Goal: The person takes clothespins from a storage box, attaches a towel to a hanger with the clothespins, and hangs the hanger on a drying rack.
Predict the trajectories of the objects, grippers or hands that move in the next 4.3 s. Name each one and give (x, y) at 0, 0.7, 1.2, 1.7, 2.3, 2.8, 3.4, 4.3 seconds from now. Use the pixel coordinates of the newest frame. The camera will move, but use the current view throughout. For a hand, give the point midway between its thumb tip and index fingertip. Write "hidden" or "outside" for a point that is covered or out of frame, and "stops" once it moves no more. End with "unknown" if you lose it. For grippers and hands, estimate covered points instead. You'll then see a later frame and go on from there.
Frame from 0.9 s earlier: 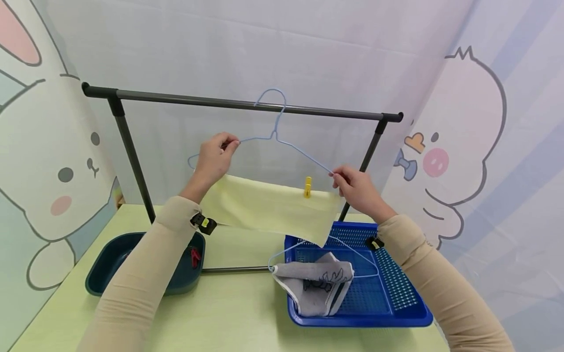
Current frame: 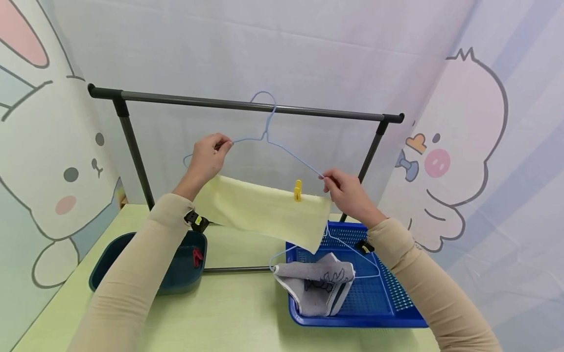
light blue wire hanger: (265, 140) (250, 147) (240, 146) (229, 146) (215, 146) (204, 145) (198, 144) (191, 142)
pale yellow towel: (264, 211) (251, 214) (244, 214) (233, 216) (224, 219) (217, 219) (213, 218) (207, 212)
yellow clothespin: (298, 191) (283, 195) (273, 197) (259, 199) (245, 201) (236, 200) (230, 198) (224, 196)
left hand: (230, 142) (218, 149) (211, 146) (201, 147) (189, 147) (179, 147) (172, 143) (171, 139)
right hand: (323, 180) (306, 186) (294, 191) (280, 195) (265, 197) (255, 196) (251, 193) (241, 194)

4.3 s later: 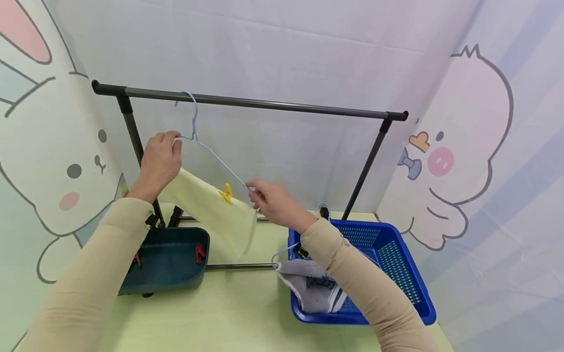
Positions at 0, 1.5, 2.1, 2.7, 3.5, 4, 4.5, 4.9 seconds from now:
light blue wire hanger: (294, 245) (294, 245) (294, 245) (329, 233) stops
left hand: (174, 136) (174, 219) (183, 242) (193, 258) stops
right hand: (244, 192) (292, 215) (324, 226) (334, 233) stops

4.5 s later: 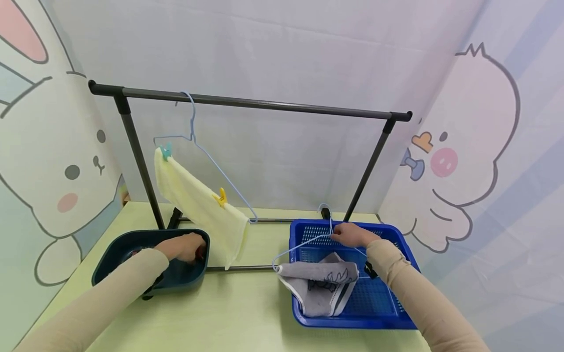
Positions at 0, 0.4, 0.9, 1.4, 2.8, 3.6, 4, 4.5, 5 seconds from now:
light blue wire hanger: (330, 235) (332, 236) (338, 229) (348, 223) (374, 199) (377, 182) (386, 174) (383, 177) (375, 183)
gray cartoon-print towel: (321, 284) (321, 284) (323, 283) (324, 283) (339, 267) (348, 254) (349, 241) (349, 246) (345, 249)
red clothespin: (200, 253) (200, 252) (199, 248) (194, 250) (209, 232) (270, 207) (297, 216) (307, 211) (308, 208)
left hand: (194, 264) (195, 262) (195, 257) (198, 253) (213, 232) (275, 207) (300, 223) (310, 213) (311, 211)
right hand: (333, 241) (333, 238) (340, 230) (348, 222) (377, 196) (382, 176) (389, 166) (385, 169) (377, 178)

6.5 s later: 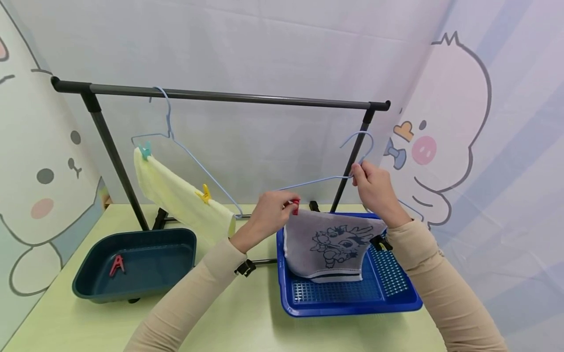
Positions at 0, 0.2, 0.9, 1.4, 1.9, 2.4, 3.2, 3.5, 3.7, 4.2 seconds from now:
left hand: (300, 205) (300, 206) (300, 208) (299, 205) (294, 218) (279, 240) (237, 261) (210, 261) (189, 260) (161, 248)

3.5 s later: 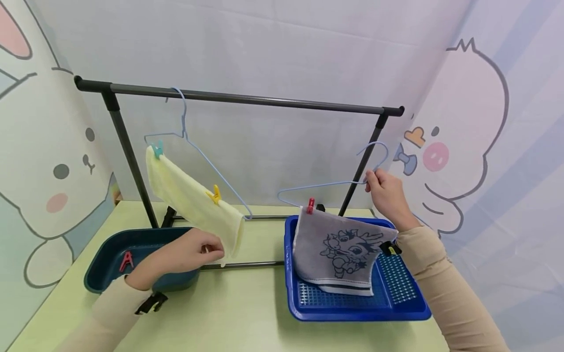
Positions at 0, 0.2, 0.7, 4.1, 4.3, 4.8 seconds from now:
red clothespin: (127, 260) (127, 260) (127, 260) (159, 242) (157, 242) (155, 236)
left hand: (220, 262) (201, 260) (172, 247) (151, 248) (152, 249) (153, 240)

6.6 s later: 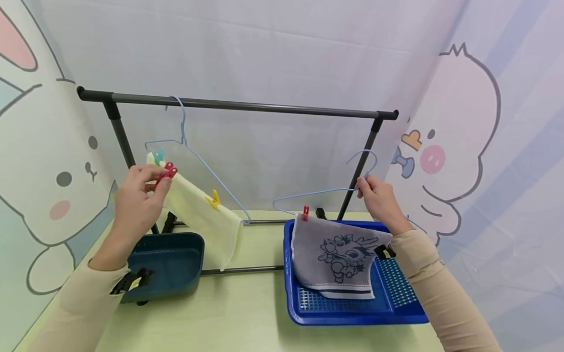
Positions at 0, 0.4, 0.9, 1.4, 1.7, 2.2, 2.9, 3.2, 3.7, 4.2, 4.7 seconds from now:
light blue wire hanger: (358, 189) (357, 188) (355, 187) (355, 187) (354, 191) (354, 191) (364, 177) (362, 172) (346, 182) (340, 185) (338, 187)
gray cartoon-print towel: (337, 257) (337, 256) (336, 256) (337, 256) (337, 256) (337, 255) (336, 241) (334, 237) (324, 246) stops
red clothespin: (306, 213) (305, 212) (304, 211) (304, 211) (303, 213) (304, 211) (305, 198) (301, 195) (290, 198) (284, 205) (282, 207)
red clothespin: (167, 172) (192, 168) (233, 181) (264, 197) (280, 211) (299, 220) (314, 225) (315, 223) (318, 221) (326, 221) (329, 223)
left hand: (165, 177) (193, 173) (234, 177) (268, 200) (284, 215) (304, 224) (319, 230) (319, 229) (325, 226) (331, 227) (334, 226)
right hand: (362, 186) (361, 185) (360, 184) (359, 185) (358, 189) (359, 188) (367, 171) (366, 167) (348, 177) (342, 182) (340, 183)

